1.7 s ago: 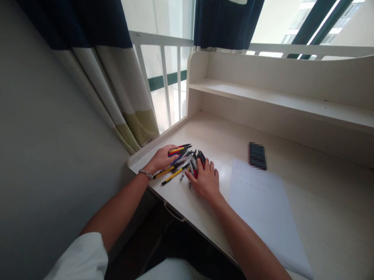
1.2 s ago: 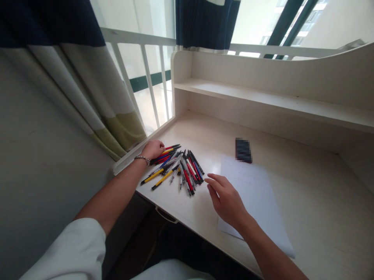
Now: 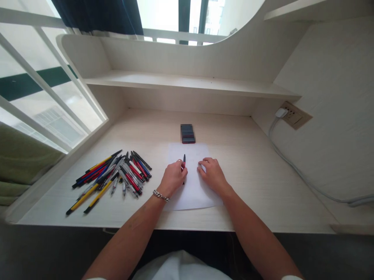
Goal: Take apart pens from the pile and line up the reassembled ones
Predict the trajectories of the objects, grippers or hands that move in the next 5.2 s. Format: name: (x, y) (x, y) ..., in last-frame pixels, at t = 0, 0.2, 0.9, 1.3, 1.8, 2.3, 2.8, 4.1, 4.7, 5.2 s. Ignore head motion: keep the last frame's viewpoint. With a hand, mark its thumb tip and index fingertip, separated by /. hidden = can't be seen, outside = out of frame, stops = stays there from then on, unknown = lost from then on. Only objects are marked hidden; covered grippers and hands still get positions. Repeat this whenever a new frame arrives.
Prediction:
left hand: (185, 169)/(186, 170) (187, 169)/(187, 170) (179, 167)/(180, 170) (179, 168)/(180, 170) (182, 165)/(182, 168) (192, 163)/(186, 162) (192, 161)/(193, 165) (192, 165)/(190, 168) stops
right hand: (200, 167)/(199, 164) (200, 166)/(199, 164) (204, 163)/(200, 161) (187, 160)/(189, 162) (182, 155)/(185, 161) (188, 150)/(189, 153) (190, 149)/(187, 153) (187, 153)/(185, 155) stops

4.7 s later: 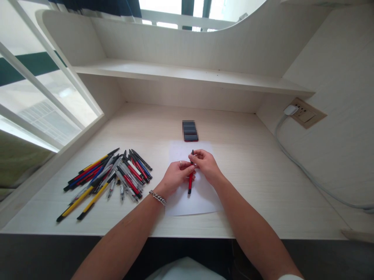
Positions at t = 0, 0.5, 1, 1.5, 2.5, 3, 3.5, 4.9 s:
red pen (barrel): (191, 180) (190, 181) (189, 184) (183, 189) (184, 190) (183, 189) (186, 187) (188, 171)
black pen grip tip: (192, 156) (192, 157) (194, 156) (191, 152) (184, 160) stops
left hand: (197, 166)/(196, 168) (197, 167)/(195, 168) (196, 168)/(195, 165) (189, 172)/(189, 171) (191, 172)/(190, 171) (191, 171)/(189, 170) (192, 170)/(191, 170) (192, 159)/(189, 154)
right hand: (189, 155)/(191, 155) (190, 155)/(191, 154) (192, 154)/(191, 153) (189, 150)/(190, 149) (190, 148)/(191, 147) (190, 158)/(187, 160) (187, 163)/(186, 164) (188, 154)/(187, 159)

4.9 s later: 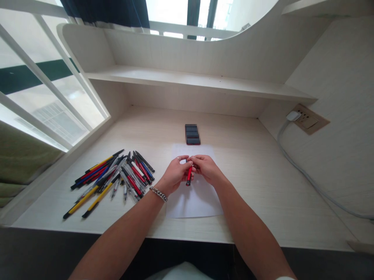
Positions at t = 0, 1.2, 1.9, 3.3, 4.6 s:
red pen (barrel): (189, 174) (190, 175) (195, 170) (203, 166) (186, 157)
left hand: (194, 162)/(191, 157) (193, 161)/(191, 161) (191, 158)/(189, 155) (187, 157)/(187, 156) (188, 156)/(187, 155)
right hand: (190, 157)/(189, 162) (199, 161)/(196, 163) (191, 164)/(193, 164) (202, 163)/(204, 166) (200, 163)/(197, 162)

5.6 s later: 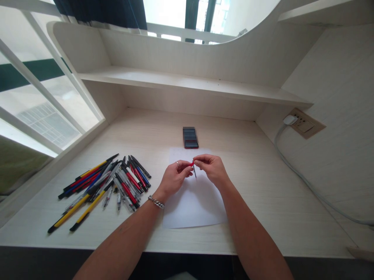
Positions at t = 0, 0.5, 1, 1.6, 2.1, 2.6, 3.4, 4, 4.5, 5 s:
red pen (barrel): (188, 167) (185, 165) (184, 164) (186, 166) (190, 169) (190, 171) (186, 172) (189, 177) stops
thin ink refill: (195, 172) (195, 172) (202, 164) (205, 155) (202, 152) (198, 159) (191, 154) (195, 157) (201, 160) (195, 162)
small pen spring: hidden hidden (195, 168) (195, 168) hidden hidden (194, 168) (201, 151) (204, 153) (196, 159)
left hand: (193, 167)/(193, 166) (189, 163)/(188, 162) (188, 163)/(187, 161) (190, 165)/(189, 164) (194, 168)/(194, 167) (195, 170)/(194, 169) (191, 166)/(189, 164) (196, 170)/(193, 168) (199, 174)/(196, 172) (197, 172)/(195, 168)
right hand: (194, 162)/(193, 159) (196, 168)/(195, 165) (204, 170)/(204, 171) (205, 156)/(203, 153) (200, 155)/(200, 154) (196, 157)/(195, 163) (195, 165)/(196, 166) (203, 152)/(201, 151) (207, 149)/(205, 149) (196, 157)/(195, 159)

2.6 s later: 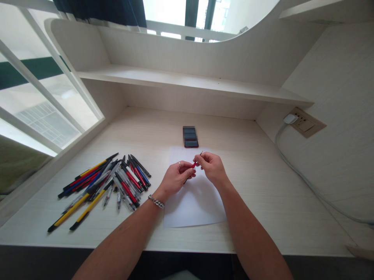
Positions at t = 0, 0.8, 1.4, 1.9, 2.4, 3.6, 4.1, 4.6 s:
red pen (barrel): (190, 170) (186, 172) (189, 176) (191, 179) (189, 178) (178, 167) (188, 181) (188, 182)
black pen grip tip: hidden hidden hidden hidden hidden (189, 163) (205, 149) (203, 151)
thin ink refill: (199, 158) (191, 153) (195, 156) (201, 159) (195, 161) (177, 147) (196, 160) (197, 162)
small pen spring: hidden (194, 168) (201, 150) (204, 152) (196, 158) (177, 144) (198, 156) hidden
left hand: (195, 169)/(195, 168) (192, 165)/(189, 163) (196, 169)/(193, 167) (199, 173)/(196, 172) (197, 171)/(195, 167) (182, 159)/(179, 156) (196, 172)/(193, 170) (197, 172)/(195, 172)
right hand: (196, 156)/(195, 162) (195, 164)/(196, 165) (203, 151)/(201, 150) (207, 148)/(206, 148) (196, 156)/(195, 158) (191, 166)/(191, 167) (206, 149)/(209, 144) (203, 150)/(203, 148)

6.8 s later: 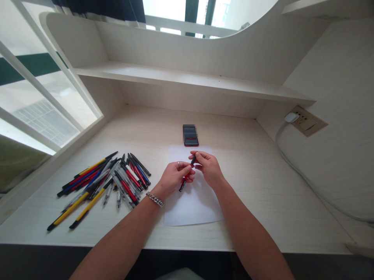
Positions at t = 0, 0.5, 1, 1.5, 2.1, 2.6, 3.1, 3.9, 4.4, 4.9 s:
red pen (barrel): (185, 181) (185, 182) (185, 181) (183, 160) (211, 153) (221, 158) (221, 158) (220, 150) hidden hidden
black pen grip tip: (193, 159) (195, 162) (194, 163) (172, 149) (199, 160) (209, 169) (209, 169) (203, 152) hidden hidden
left hand: (195, 166)/(193, 168) (197, 170)/(192, 169) (197, 169)/(192, 169) (183, 155)/(179, 155) (190, 164)/(187, 159) (188, 164)/(186, 161) (187, 167)/(188, 164) (188, 173)/(192, 170) stops
right hand: (197, 153)/(192, 154) (193, 154)/(199, 161) (195, 153)/(190, 158) (185, 165)/(186, 161) (218, 145)/(217, 147) (231, 144)/(226, 155) (234, 142)/(225, 153) (208, 144)/(209, 149) unknown

